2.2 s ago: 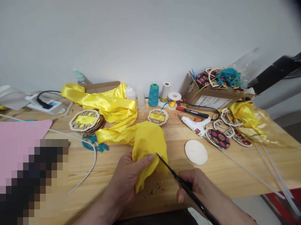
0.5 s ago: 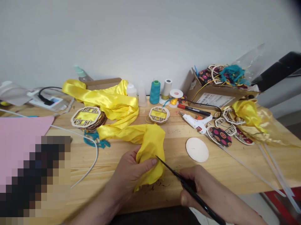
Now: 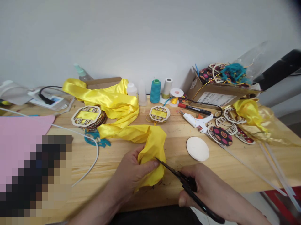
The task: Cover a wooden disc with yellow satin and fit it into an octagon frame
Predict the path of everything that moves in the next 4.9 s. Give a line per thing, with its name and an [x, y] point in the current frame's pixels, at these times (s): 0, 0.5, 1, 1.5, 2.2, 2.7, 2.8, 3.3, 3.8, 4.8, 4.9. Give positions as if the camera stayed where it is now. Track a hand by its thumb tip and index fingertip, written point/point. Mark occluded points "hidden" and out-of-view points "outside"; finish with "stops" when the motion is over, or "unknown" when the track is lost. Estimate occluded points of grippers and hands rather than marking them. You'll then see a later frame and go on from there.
black scissors: [183, 179] [183, 178] [185, 176] [186, 175] [183, 174] [181, 178] [181, 178] [180, 180] [180, 182] [178, 184] [177, 184]
yellow satin cloth: [152, 153] [153, 153] [151, 152] [151, 152] [143, 143] [142, 148] [142, 148] [145, 150] [145, 150] [146, 153] [146, 153]
left hand: [164, 161]/[161, 151] [163, 162]/[160, 149] [151, 151]/[154, 150] [149, 164]/[152, 155] [110, 146]/[137, 135] [141, 148]/[138, 138] [140, 147]/[139, 138] [145, 150]/[143, 138] [145, 152]/[142, 149] [147, 160]/[138, 163] [148, 160]/[139, 162]
right hand: [176, 203]/[189, 197] [179, 198]/[185, 199] [179, 189]/[183, 195] [178, 187]/[185, 190] [171, 183]/[183, 187] [170, 192]/[181, 194] [170, 192]/[182, 194] [169, 198]/[180, 198] [171, 205]/[177, 202] [168, 206]/[176, 202] [167, 206]/[172, 201]

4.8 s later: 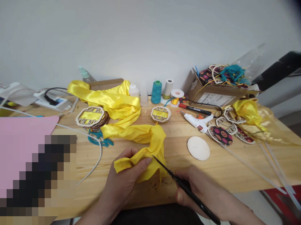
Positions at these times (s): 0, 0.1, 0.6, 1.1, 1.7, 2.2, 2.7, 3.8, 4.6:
yellow satin cloth: [148, 152] [148, 152] [149, 152] [148, 153] [148, 153] [148, 153] [148, 155] [150, 159] [150, 158]
left hand: [150, 158]/[141, 161] [150, 159]/[142, 161] [151, 159]/[144, 159] [148, 152]/[148, 145] [149, 153]/[148, 143] [154, 157]/[155, 151] [153, 158]/[155, 154] stops
right hand: [171, 202]/[178, 199] [170, 202]/[174, 198] [169, 197]/[178, 198] [170, 195]/[180, 196] [170, 201]/[178, 197] [170, 199]/[177, 197] [172, 196]/[181, 199] [170, 203]/[175, 199] [172, 199]/[178, 198]

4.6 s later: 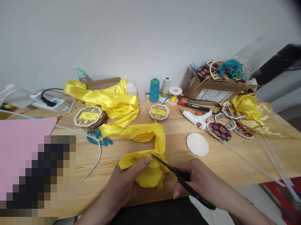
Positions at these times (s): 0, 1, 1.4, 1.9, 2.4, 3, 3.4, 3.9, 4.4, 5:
right hand: [171, 195]/[177, 194] [172, 199]/[178, 196] [172, 199]/[179, 195] [170, 198]/[181, 195] [170, 201]/[180, 196] [172, 200]/[179, 199] [171, 196]/[179, 194] [172, 200]/[182, 194] [171, 197]/[178, 195] [172, 188]/[176, 196]

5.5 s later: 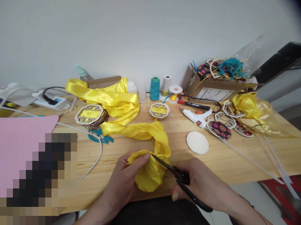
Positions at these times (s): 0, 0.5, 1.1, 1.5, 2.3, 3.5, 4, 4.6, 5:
yellow satin cloth: [151, 157] [151, 158] [151, 159] [151, 159] [151, 159] [148, 152] [147, 150] [147, 151] [148, 154]
left hand: [151, 154]/[152, 157] [152, 155]/[153, 157] [152, 156]/[152, 157] [152, 156]/[153, 157] [155, 159]/[157, 159] [153, 151]/[153, 148] [152, 152]/[151, 148] [153, 153]/[152, 150] [156, 156]/[155, 155]
right hand: [174, 195]/[182, 190] [174, 195]/[183, 189] [173, 197]/[182, 189] [171, 196]/[182, 189] [175, 186]/[177, 192] [167, 184]/[175, 188] [168, 193]/[171, 187] [167, 192]/[171, 189] [167, 193]/[174, 190]

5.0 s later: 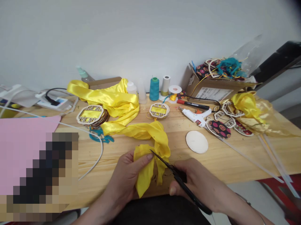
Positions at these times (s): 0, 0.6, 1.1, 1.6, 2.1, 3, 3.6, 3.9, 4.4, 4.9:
black scissors: [176, 173] [178, 173] [179, 172] [181, 177] [179, 177] [179, 172] stops
left hand: [156, 155]/[155, 154] [157, 158]/[155, 158] [155, 157]/[155, 160] [155, 157]/[155, 162] [158, 162]/[159, 167] [153, 155]/[155, 155] [155, 157]/[156, 154] [155, 158]/[154, 156] [155, 157]/[156, 155] [154, 157]/[151, 150]
right hand: [165, 190]/[173, 188] [170, 191]/[177, 191] [172, 193]/[180, 195] [174, 197]/[184, 193] [171, 201]/[182, 193] [172, 190]/[179, 193] [179, 193]/[183, 190] [174, 193]/[182, 190] [177, 194]/[182, 189] [172, 192]/[184, 188]

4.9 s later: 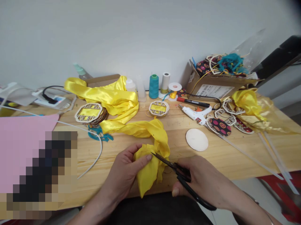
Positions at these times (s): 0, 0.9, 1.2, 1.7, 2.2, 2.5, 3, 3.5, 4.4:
black scissors: [178, 172] [179, 172] [178, 172] [181, 168] [178, 165] [176, 167] [174, 170] [172, 168] [171, 167]
yellow satin cloth: [148, 153] [149, 155] [149, 155] [147, 153] [143, 144] [142, 143] [143, 144] [144, 138] [145, 138]
left hand: [154, 155]/[150, 148] [156, 159]/[153, 152] [156, 158]/[153, 151] [153, 164]/[154, 153] [135, 142]/[139, 137] [145, 146]/[146, 141] [147, 145]/[144, 149] [148, 141]/[146, 142] [151, 143]/[148, 142]
right hand: [172, 189]/[184, 185] [171, 194]/[182, 191] [171, 193]/[182, 190] [175, 181]/[180, 187] [172, 177]/[175, 182] [169, 179]/[175, 183] [166, 183]/[172, 186] [163, 187]/[165, 184] [160, 182]/[168, 184]

